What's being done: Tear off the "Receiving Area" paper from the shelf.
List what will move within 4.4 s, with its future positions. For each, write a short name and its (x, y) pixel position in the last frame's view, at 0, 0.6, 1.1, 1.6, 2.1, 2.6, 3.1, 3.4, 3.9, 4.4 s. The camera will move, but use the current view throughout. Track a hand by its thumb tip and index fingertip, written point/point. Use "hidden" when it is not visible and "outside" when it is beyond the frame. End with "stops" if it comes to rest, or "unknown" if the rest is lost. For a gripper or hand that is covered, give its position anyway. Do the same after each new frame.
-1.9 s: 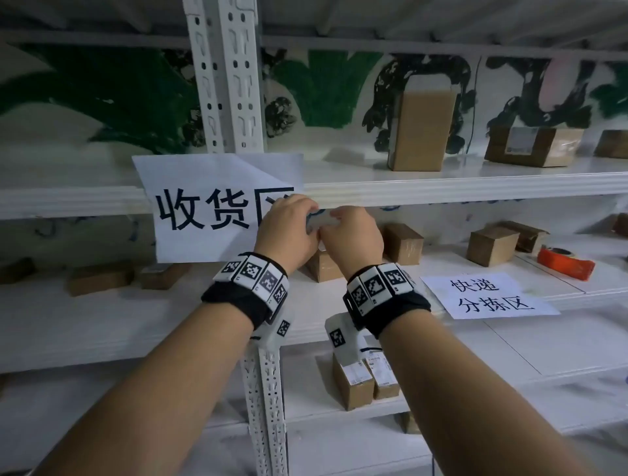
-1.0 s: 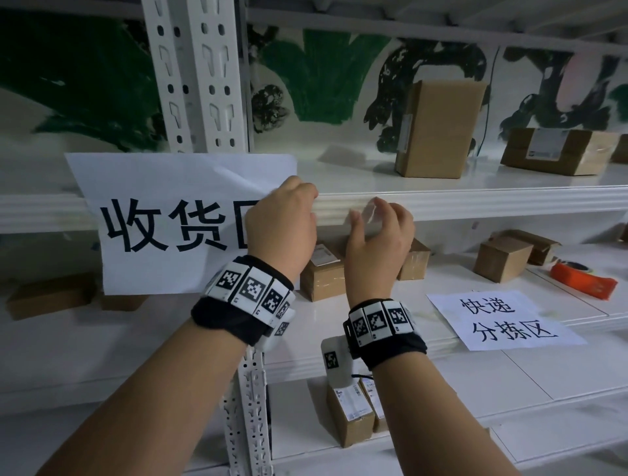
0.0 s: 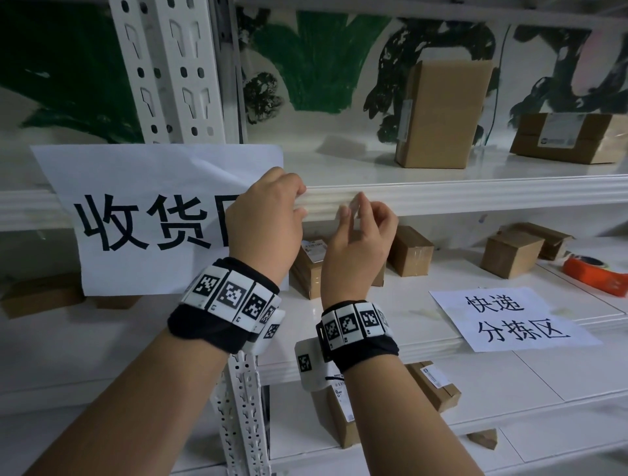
left hand: (301, 210)/(299, 194) (299, 210)/(298, 194) (300, 210)/(298, 194) (300, 209)/(299, 194) (301, 210)/(299, 196) (302, 211)/(298, 195) (302, 209)/(300, 195) (294, 208)/(299, 194) (278, 209)/(298, 197) (275, 217)/(298, 199)
right hand: (351, 210)/(363, 197) (351, 212)/(356, 197) (352, 210)/(354, 197) (364, 192)/(364, 193) (366, 193)/(367, 195) (357, 205)/(367, 198) (364, 202)/(361, 202) (360, 217)/(356, 212) (349, 216)/(354, 206) (341, 225)/(350, 224)

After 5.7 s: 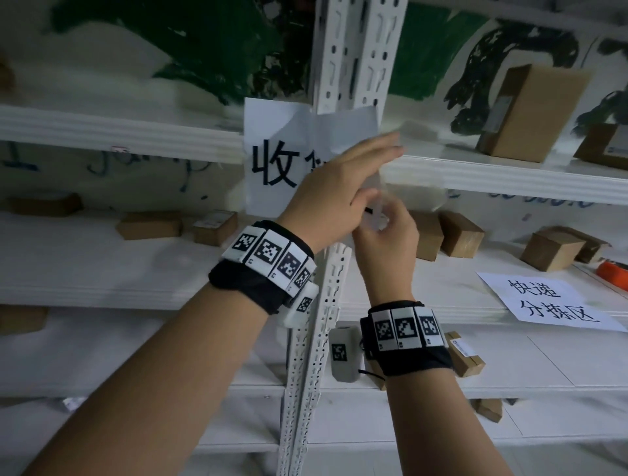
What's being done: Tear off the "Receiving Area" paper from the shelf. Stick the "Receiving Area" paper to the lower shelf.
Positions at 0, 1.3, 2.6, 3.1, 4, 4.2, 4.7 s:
white paper sign reading 收货区 (Receiving Area): (309, 157) (256, 161) (149, 196) (13, 251) (127, 246) (162, 254) (170, 267)
left hand: (365, 190)/(398, 151) (118, 155)/(186, 191) outside outside (62, 280)/(73, 297) (120, 284)/(124, 298) (142, 300)/(149, 283)
right hand: (356, 209)/(359, 204) (143, 212)/(177, 197) (160, 189)/(183, 170) (6, 325)/(30, 244) (144, 283)/(146, 267) (173, 282)/(178, 273) (204, 284)/(210, 262)

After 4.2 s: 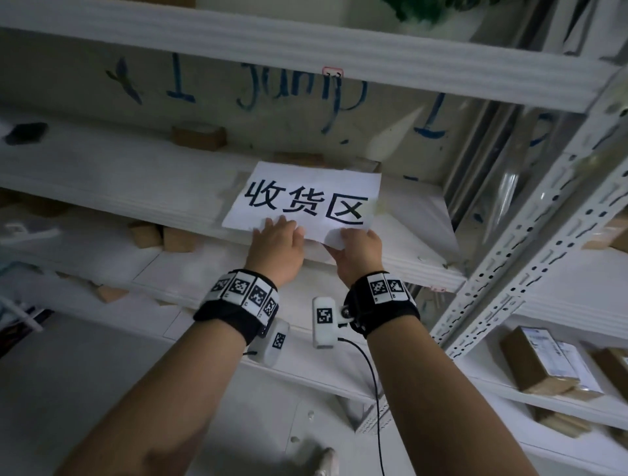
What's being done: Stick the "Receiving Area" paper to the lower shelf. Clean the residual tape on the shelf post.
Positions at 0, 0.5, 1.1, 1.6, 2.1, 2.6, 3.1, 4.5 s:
white paper sign reading 收货区 (Receiving Area): (305, 201) (307, 214) (291, 212) stops
left hand: (296, 233)/(296, 247) (302, 250)/(305, 233) (381, 171)/(382, 154) (575, 130)/(589, 116) outside (621, 181)/outside (622, 184)/outside (432, 252)/(421, 258)
right hand: (342, 238)/(343, 228) (365, 244)/(369, 220) (399, 181)/(392, 170) (589, 151)/(575, 134) outside outside (582, 247)/(568, 248) (492, 247)/(483, 242)

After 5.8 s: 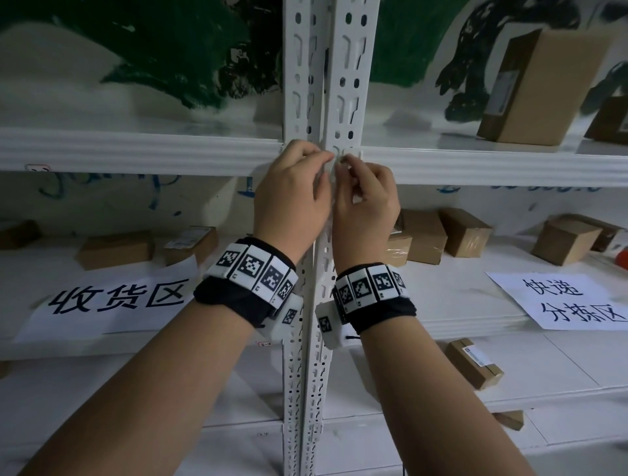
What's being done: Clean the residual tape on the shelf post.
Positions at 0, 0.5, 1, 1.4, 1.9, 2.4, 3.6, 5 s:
small brownish tape scrap: (341, 158) (325, 184) (311, 207) (243, 265) hidden hidden hidden hidden
yellowish clear tape scrap: (293, 157) (293, 157) (293, 157) (293, 157) (293, 157) (293, 157) (289, 158) (227, 320)
left hand: (323, 172)/(327, 153) (324, 181)/(336, 160) (302, 211)/(308, 199) (235, 270)/(241, 262) (215, 315)/(225, 321) (214, 311)/(224, 317) (284, 148)/(289, 141) (213, 316)/(215, 312)
right hand: (347, 168)/(351, 160) (343, 192)/(346, 172) (316, 215)/(316, 209) (264, 273)/(249, 260) (273, 295)/(256, 285) (287, 269)/(271, 262) (293, 165)/(298, 172) (245, 320)/(240, 320)

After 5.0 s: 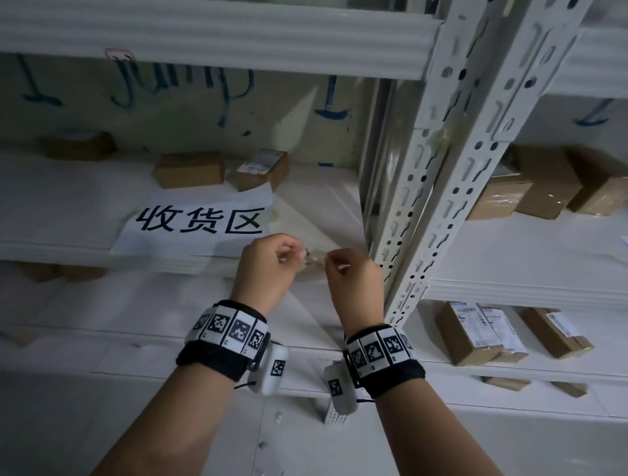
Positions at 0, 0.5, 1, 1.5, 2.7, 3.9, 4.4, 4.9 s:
yellowish clear tape scrap: (439, 140) (439, 140) (439, 140) (432, 136) (374, 217) (334, 261) hidden hidden
left hand: (301, 252)/(303, 248) (342, 248)/(344, 246) (431, 126)/(437, 118) (423, 145)/(423, 133) (374, 178)/(375, 174) (316, 248)/(321, 248) (391, 181)/(394, 183) (434, 144)/(428, 120)
right hand: (333, 259)/(327, 259) (340, 276)/(331, 270) (417, 160)/(406, 156) (460, 138)/(456, 129) (377, 221)/(383, 219) (354, 259)/(356, 284) (418, 174)/(429, 167) (468, 155)/(485, 133)

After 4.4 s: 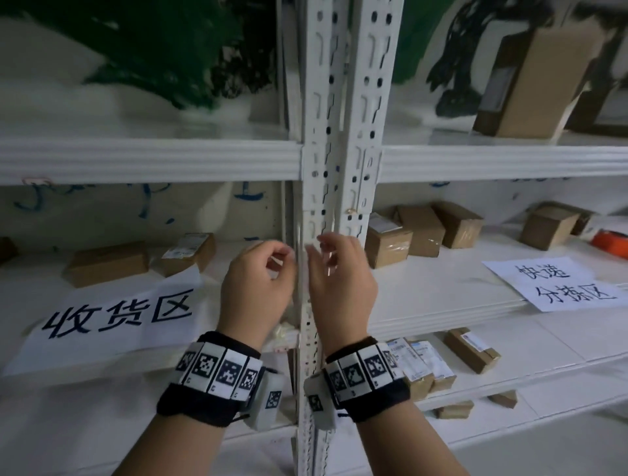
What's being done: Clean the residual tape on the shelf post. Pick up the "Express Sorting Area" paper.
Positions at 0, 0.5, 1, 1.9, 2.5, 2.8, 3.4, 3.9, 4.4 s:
left hand: (291, 254)/(294, 255) (315, 224)/(308, 208) (304, 246)/(295, 232) (203, 306)/(208, 305) (166, 332)/(174, 331) (197, 314)/(204, 314) (340, 287)/(339, 283) (548, 302)/(541, 296) (555, 268)/(548, 268)
right hand: (310, 246)/(317, 240) (344, 227)/(350, 211) (336, 237)/(334, 241) (250, 326)/(247, 326) (223, 336)/(220, 342) (223, 338)/(219, 343) (359, 290)/(351, 284) (571, 313)/(553, 304) (584, 290)/(567, 282)

